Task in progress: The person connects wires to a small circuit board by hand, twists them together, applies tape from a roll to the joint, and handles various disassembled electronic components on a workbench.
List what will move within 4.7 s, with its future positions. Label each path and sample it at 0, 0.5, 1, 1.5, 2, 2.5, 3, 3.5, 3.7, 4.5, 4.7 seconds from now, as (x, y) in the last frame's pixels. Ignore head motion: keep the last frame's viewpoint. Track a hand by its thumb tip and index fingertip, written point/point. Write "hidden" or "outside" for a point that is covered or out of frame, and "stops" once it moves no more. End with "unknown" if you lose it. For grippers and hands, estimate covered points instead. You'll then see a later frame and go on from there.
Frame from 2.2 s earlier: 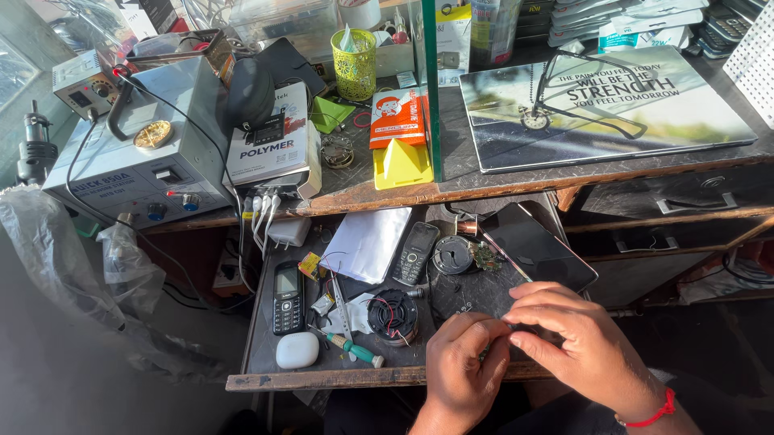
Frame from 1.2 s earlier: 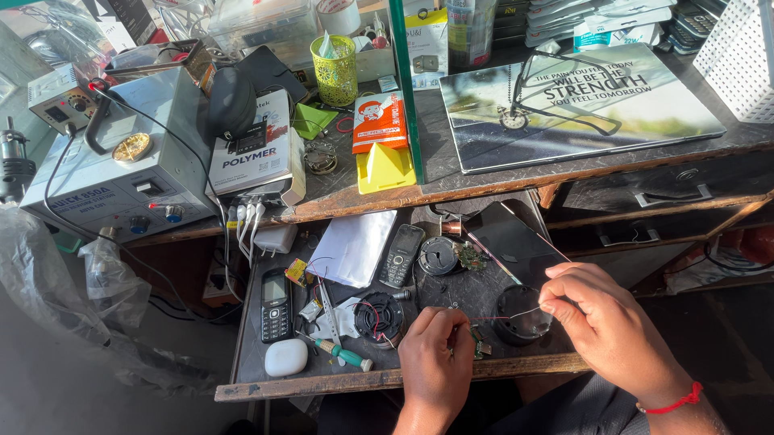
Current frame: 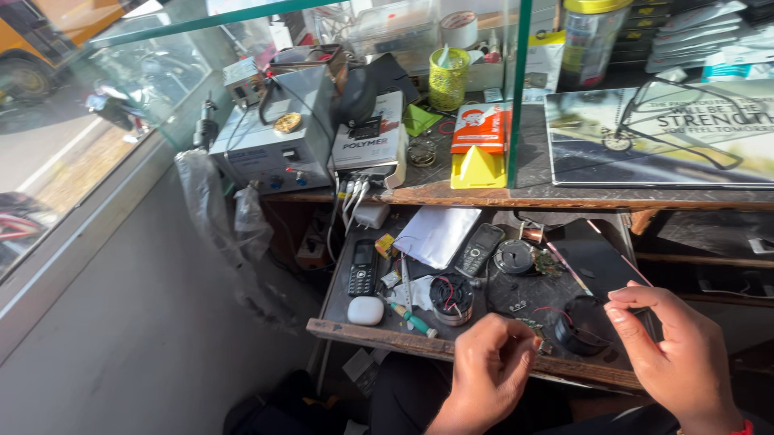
short red wire: hidden hidden hidden (442, 363) (356, 346) (353, 361) (351, 372) (473, 398) (488, 403) (548, 410) (546, 409)
small silver battery with yellow tape: (391, 279) (390, 287) (389, 296) (460, 391) (464, 388) (421, 325) (389, 278) stops
left hand: (535, 341)/(529, 339) (406, 259)/(396, 252) (394, 273)/(399, 277) (447, 384)/(449, 389) (360, 368)/(363, 373) (348, 368)/(355, 372) (368, 390)/(370, 390) (477, 420)/(475, 421) (487, 421)/(484, 421) (458, 321)/(442, 326) (473, 354)/(466, 345)
right hand: (612, 309)/(617, 294) (619, 303)/(626, 300) (569, 349)/(572, 340) (469, 423)/(484, 420) (472, 420)/(485, 413) (383, 354)/(388, 344) (399, 399)/(399, 382) (483, 430)/(476, 421) (484, 434)/(479, 425) (523, 424)/(526, 430) (522, 428)/(526, 433)

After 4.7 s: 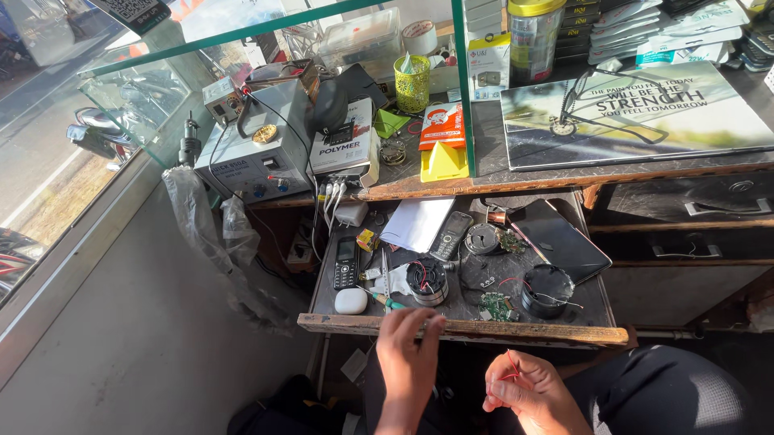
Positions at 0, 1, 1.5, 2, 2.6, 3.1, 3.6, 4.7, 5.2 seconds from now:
short red wire: (513, 365) hidden hidden (514, 327) hidden hidden (521, 318) hidden hidden
left hand: (444, 322)/(438, 315) (509, 346)/(493, 305) (508, 340)/(494, 319) (500, 328)/(499, 321) (509, 331)/(508, 324) (518, 326)/(515, 330) (517, 331)/(514, 331) unknown
right hand: (493, 383)/(498, 388) (523, 356)/(519, 324) (518, 340)/(519, 329) (524, 335)/(527, 315) (526, 322)/(529, 319) (533, 321)/(535, 312) (572, 312)/(570, 296) (476, 282)/(477, 273) (505, 293)/(506, 284)

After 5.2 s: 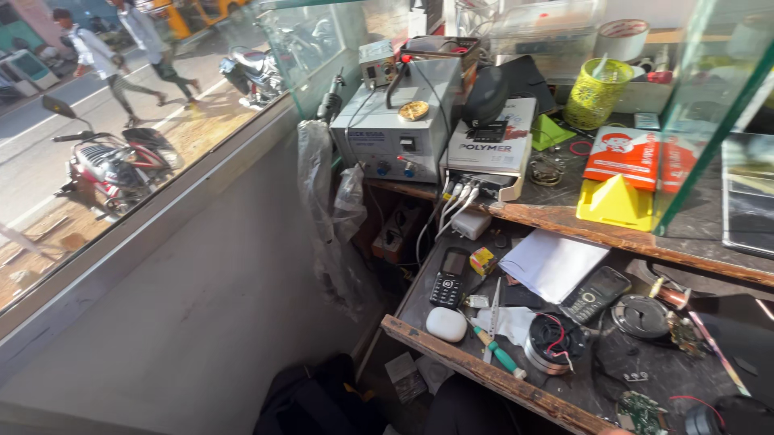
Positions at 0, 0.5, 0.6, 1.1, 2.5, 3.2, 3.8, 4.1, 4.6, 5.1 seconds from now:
short red wire: hidden hidden outside outside outside (639, 407) (640, 426) (643, 433) outside outside
right hand: (672, 413)/(679, 402) outside outside outside outside outside outside outside outside outside

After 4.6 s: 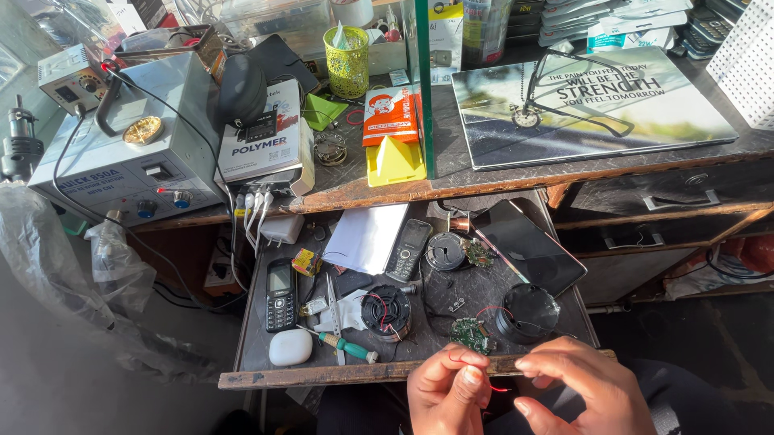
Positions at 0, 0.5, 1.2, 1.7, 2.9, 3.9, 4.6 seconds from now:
left hand: (475, 367)/(481, 362) (488, 390)/(502, 400) (477, 389)/(484, 416) (433, 382)/(443, 415) (459, 386)/(477, 413) (482, 407)/(483, 433) (448, 401)/(457, 429)
right hand: (518, 405)/(524, 370) (520, 390)/(534, 381) (537, 348)/(537, 343) (544, 375)/(550, 374) (518, 402)/(528, 394) (523, 404)/(518, 395) (561, 373)/(561, 360)

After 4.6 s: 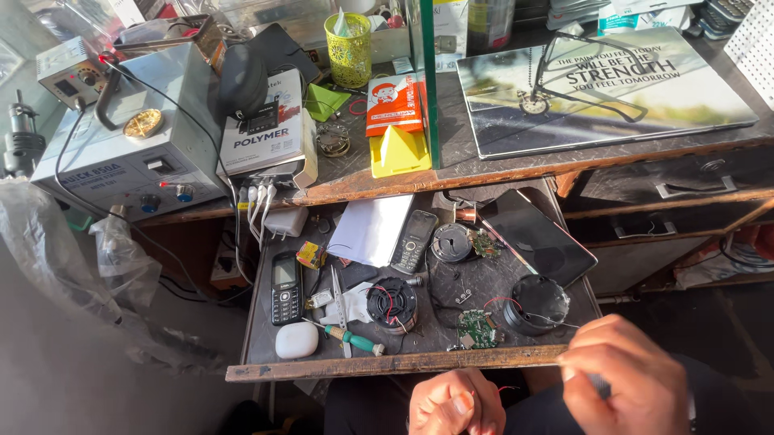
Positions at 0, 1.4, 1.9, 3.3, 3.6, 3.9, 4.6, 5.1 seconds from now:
short red wire: (501, 389) hidden (503, 389) (475, 325) (503, 308) (533, 291) (541, 283) hidden
left hand: (454, 395)/(464, 422) (490, 415)/outside (451, 398)/(459, 430) (474, 337)/(470, 332) (495, 317)/(488, 311) (537, 297)/(532, 283) (551, 294)/(539, 294) (552, 307)/(544, 301)
right hand: (569, 363)/(568, 351) (559, 340)/(561, 341) (541, 387)/(550, 377) (510, 323)/(502, 300) (523, 302)/(516, 289) (547, 298)/(540, 292) (551, 301)/(550, 285) (556, 312)/(545, 300)

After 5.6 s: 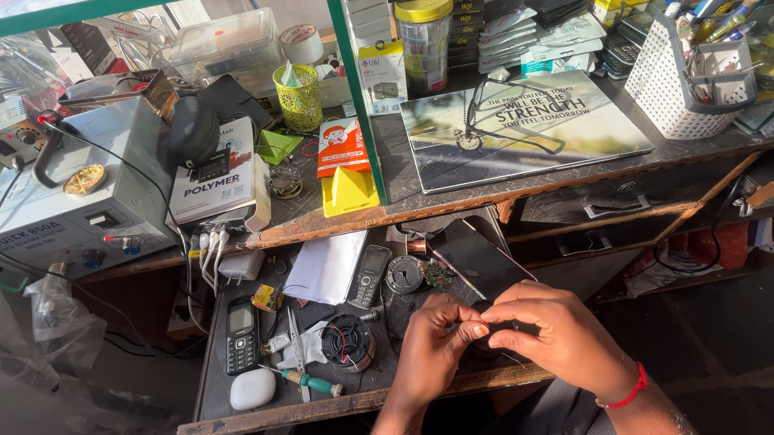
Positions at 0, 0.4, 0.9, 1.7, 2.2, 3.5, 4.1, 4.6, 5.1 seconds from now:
right hand: (490, 339)/(486, 318) (488, 316)/(485, 302) (496, 312)/(493, 278) (493, 319)/(487, 297) (498, 314)/(490, 315) (500, 307)/(514, 325) (504, 324)/(491, 309) (509, 325)/(522, 329) (506, 331)/(492, 314)

